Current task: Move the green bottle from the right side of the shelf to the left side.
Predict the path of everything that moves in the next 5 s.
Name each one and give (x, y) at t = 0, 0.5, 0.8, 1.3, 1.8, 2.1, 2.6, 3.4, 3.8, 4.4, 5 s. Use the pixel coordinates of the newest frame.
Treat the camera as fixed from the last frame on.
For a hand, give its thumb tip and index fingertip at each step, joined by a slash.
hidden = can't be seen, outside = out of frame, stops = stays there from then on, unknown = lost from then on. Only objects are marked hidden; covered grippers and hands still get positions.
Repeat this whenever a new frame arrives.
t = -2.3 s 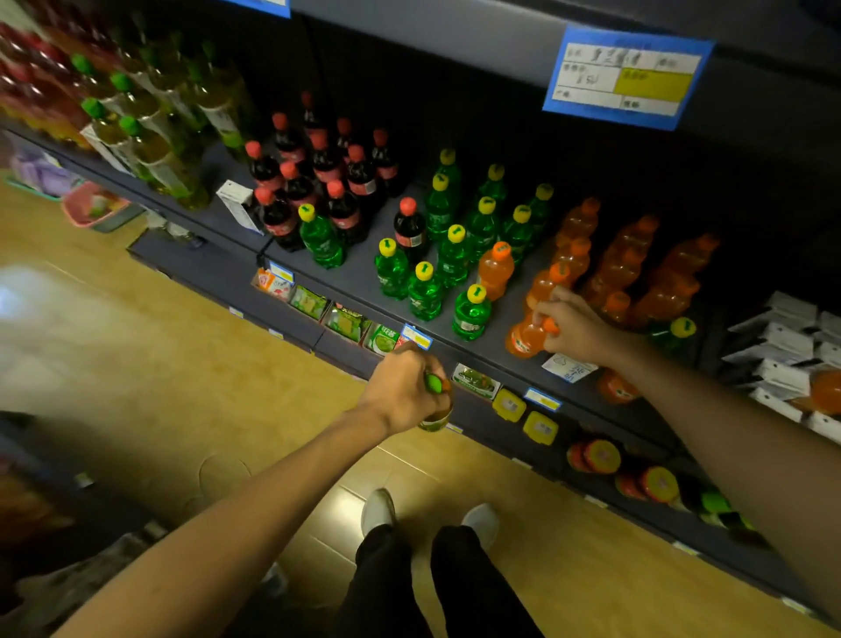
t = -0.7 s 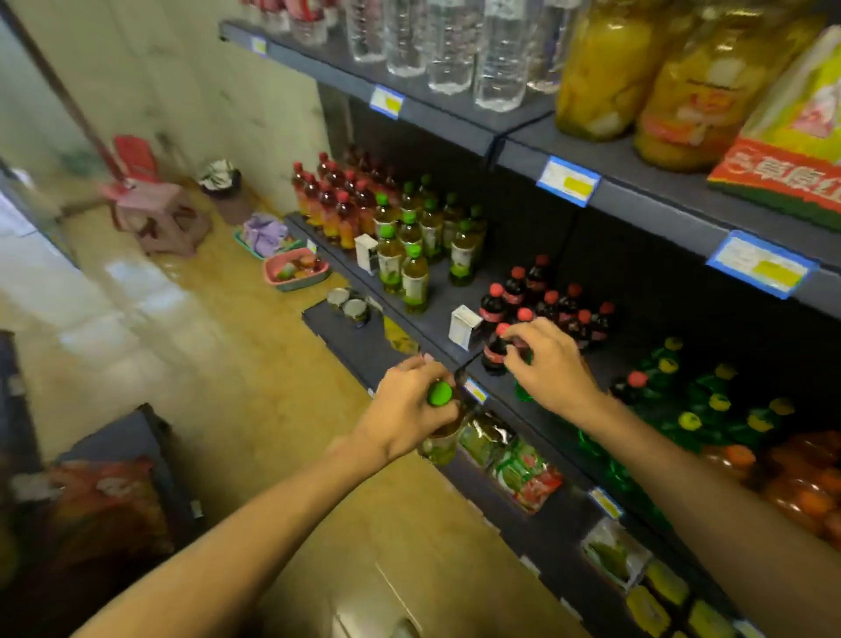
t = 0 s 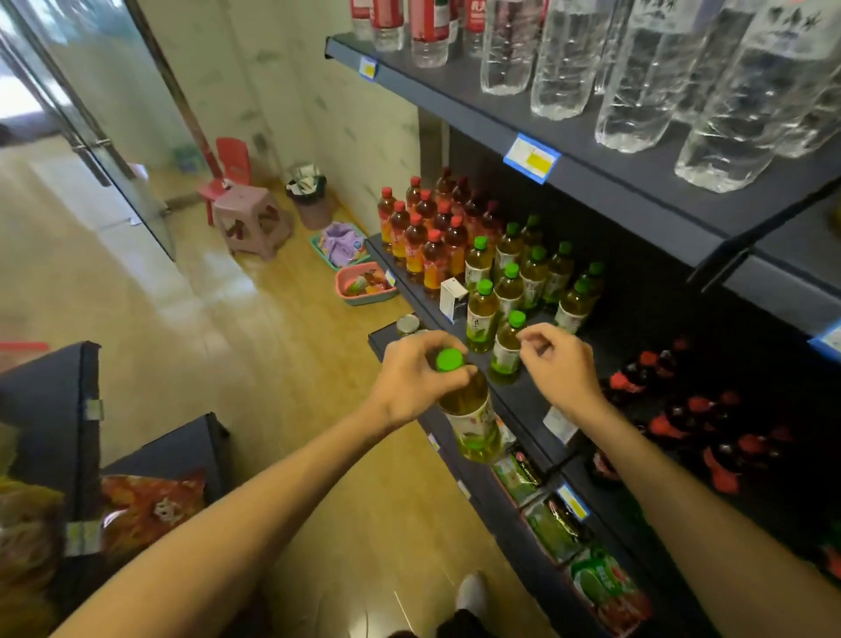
green tea bottle with green cap: (469, 408) (505, 331) (533, 307) (551, 308) (547, 324) stops
small white carton: (453, 299) (453, 299) (453, 299) (453, 299) (453, 299) (453, 299) (453, 299) (453, 299) (457, 302) (454, 308) (438, 270)
left hand: (473, 371)/(466, 359) (508, 303)/(517, 289) (540, 285)/(552, 277) (564, 281)/(585, 277) (548, 307)/(568, 307) (552, 306)/(570, 305) (522, 276)/(536, 276) (429, 268)/(438, 266) (442, 292)/(462, 280) (443, 292)/(459, 284) (433, 249)/(444, 241)
right hand: (525, 346)/(518, 342) (559, 306)/(554, 300) (586, 304)/(583, 296) (586, 310)/(585, 303) (584, 324)/(585, 317) (590, 329)/(588, 322) (565, 285)/(562, 279) (471, 245)/(480, 235) (483, 277)/(494, 266) (498, 269)/(507, 259) (472, 240)/(478, 228)

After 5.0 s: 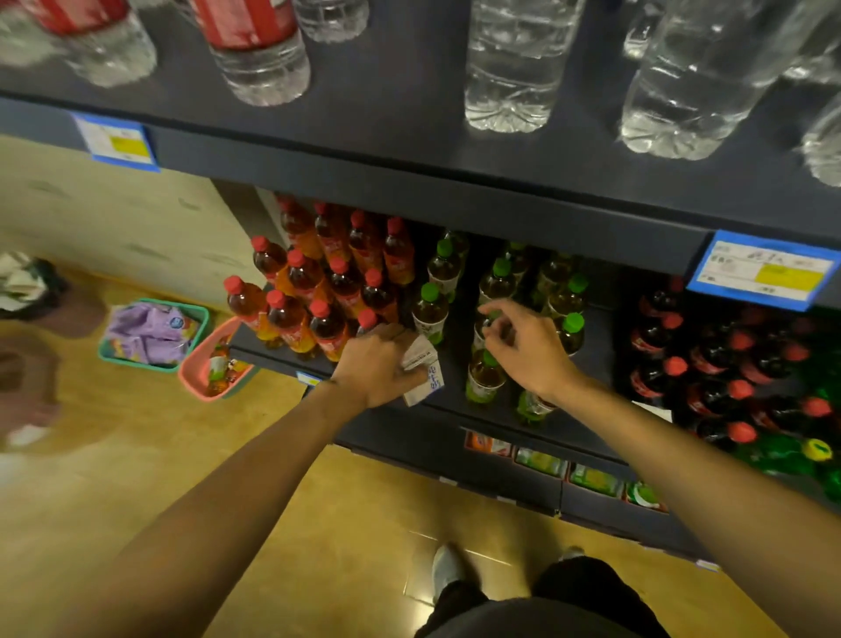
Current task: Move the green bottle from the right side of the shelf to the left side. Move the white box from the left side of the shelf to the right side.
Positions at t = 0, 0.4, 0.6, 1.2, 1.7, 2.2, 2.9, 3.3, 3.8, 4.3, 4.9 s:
small white carton: (422, 370) (519, 380) (584, 403) outside outside outside outside outside outside outside outside
left hand: (426, 368)/(414, 335) (527, 398)/(532, 350) (597, 423)/(600, 370) outside outside outside outside outside outside outside outside
right hand: (484, 331)/(477, 307) (519, 405)/(523, 349) (580, 424)/(597, 383) outside outside outside outside outside outside outside outside

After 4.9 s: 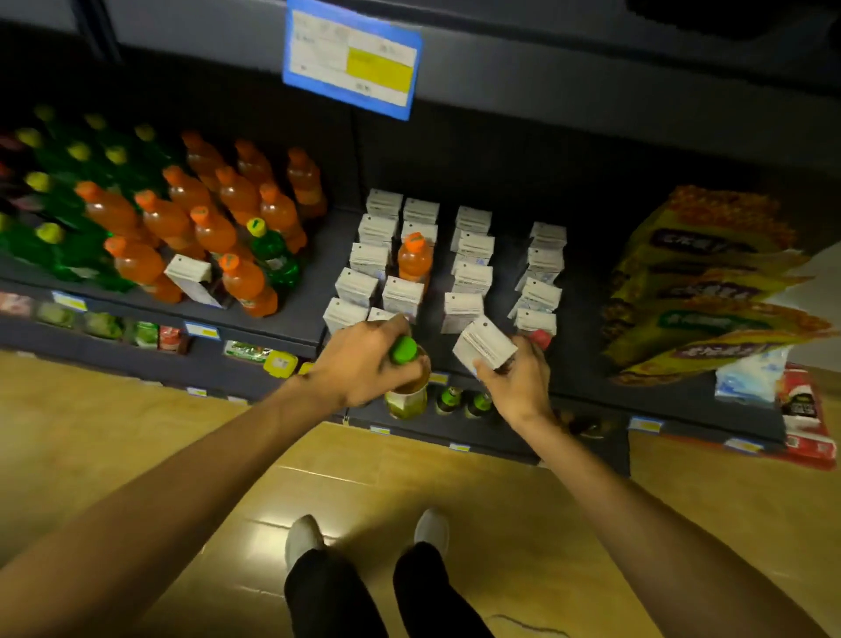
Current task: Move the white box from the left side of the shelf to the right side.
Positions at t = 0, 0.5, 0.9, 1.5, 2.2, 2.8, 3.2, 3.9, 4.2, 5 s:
small white carton: (484, 347) (449, 343) (454, 339) (444, 337) stops
green tea bottle with green cap: (407, 380) (342, 425) (368, 420) (347, 406) outside outside outside outside outside outside
left hand: (425, 361)/(406, 337) (355, 414)/(342, 386) (381, 414)/(366, 389) (346, 396)/(333, 377) outside outside outside outside outside outside
right hand: (478, 363)/(502, 345) (454, 357)/(466, 336) (463, 353)/(473, 334) (424, 310)/(431, 308) outside outside outside outside outside outside

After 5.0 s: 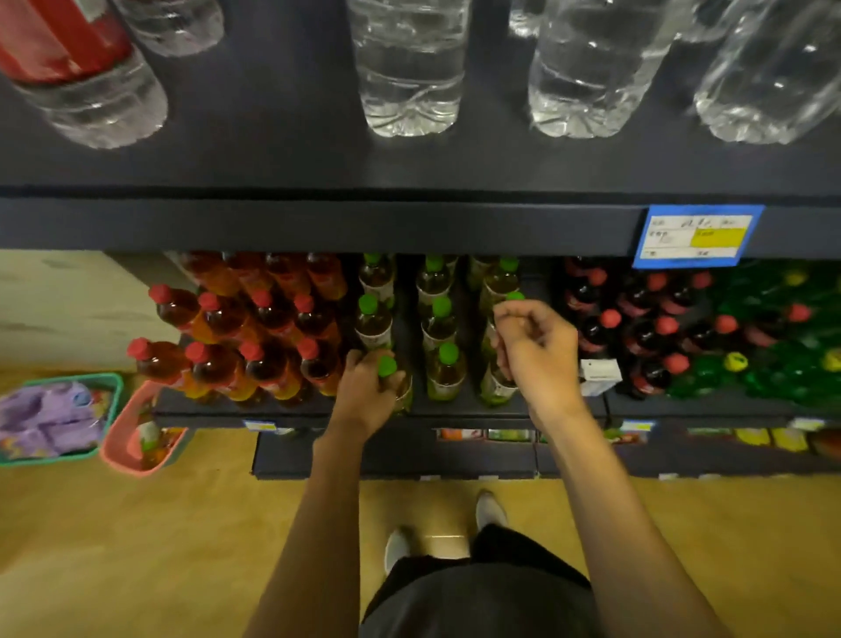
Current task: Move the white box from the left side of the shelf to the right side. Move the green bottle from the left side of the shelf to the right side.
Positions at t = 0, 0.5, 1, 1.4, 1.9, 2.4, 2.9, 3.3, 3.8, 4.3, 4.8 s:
green tea bottle with green cap: (393, 383) (388, 370) (381, 372) (379, 369) stops
green soda bottle with yellow cap: (707, 375) (707, 375) (707, 375) (707, 375) (707, 375) (707, 375) (707, 375) (707, 375) (708, 377) (719, 386) (769, 386)
left hand: (396, 376)/(392, 356) (388, 363)/(393, 341) (383, 360)/(387, 339) (379, 351)/(371, 321) (395, 393)/(401, 394) (550, 414)/(560, 423) (723, 436)/(740, 450) (753, 409)/(785, 413) (748, 384)/(742, 350) (769, 380)/(756, 366) (833, 393)/(823, 383)
right hand: (501, 313)/(492, 310) (511, 312)/(504, 309) (512, 306)/(503, 302) (510, 302)/(500, 297) (505, 369)/(495, 369) (693, 455)/(687, 454) outside outside outside outside outside

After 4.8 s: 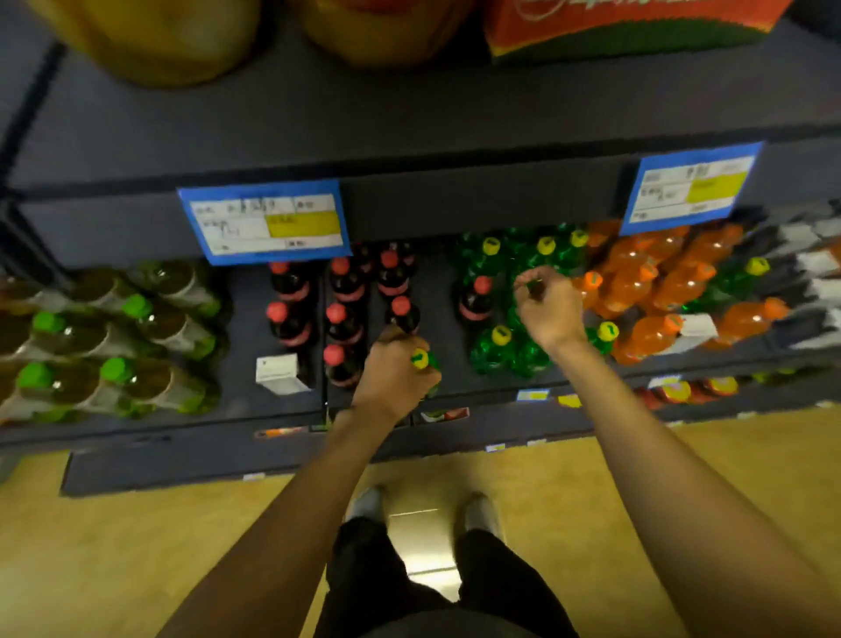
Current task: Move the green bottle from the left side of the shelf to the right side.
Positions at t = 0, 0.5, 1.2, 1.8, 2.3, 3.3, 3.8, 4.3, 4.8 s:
green soda bottle with yellow cap: (424, 368) (428, 386) (397, 415) (370, 431) (346, 442) (446, 326) (471, 287) (483, 309) (489, 301)
cola bottle with red cap: (476, 301) (475, 303) (473, 303) (424, 345) (390, 364) (404, 370) stops
left hand: (429, 377)/(425, 367) (440, 396)/(429, 370) (409, 427)/(397, 399) (372, 447)/(364, 417) (346, 461)/(336, 429) (457, 323)/(447, 294) (489, 275)/(474, 264) (494, 285)/(473, 283) (513, 280)/(484, 269)
right hand: (522, 289)/(515, 284) (489, 288)/(473, 273) (473, 300)/(475, 286) (409, 318)/(429, 333) (373, 351)/(394, 353) (517, 272)/(523, 289) (562, 277)/(561, 298) (565, 287)/(565, 309) (569, 289)/(570, 310)

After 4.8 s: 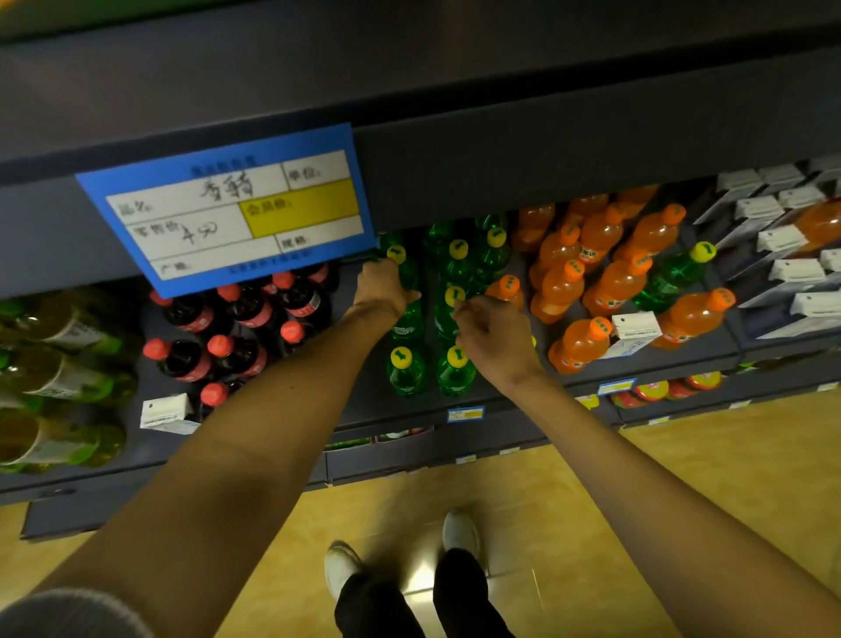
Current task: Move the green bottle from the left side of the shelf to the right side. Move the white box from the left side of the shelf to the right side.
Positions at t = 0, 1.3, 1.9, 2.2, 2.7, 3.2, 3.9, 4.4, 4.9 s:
small white carton: (170, 413) (172, 419) (212, 406) (223, 403) (202, 414) (280, 449) (564, 478) (670, 453) (767, 370)
left hand: (420, 292)/(391, 282) (136, 455)/(128, 451) (154, 433)/(158, 390) (166, 425)/(168, 393) (131, 441)/(130, 398) (204, 489)/(207, 440) (603, 549)/(567, 472) (740, 494)/(720, 436) outside/(801, 350)
right hand: (458, 305)/(458, 330) (185, 373)/(206, 400) (128, 372)/(126, 401) (123, 360)/(139, 380) (92, 362)/(109, 385) (241, 399)/(244, 427) (805, 505)/(768, 547) outside outside

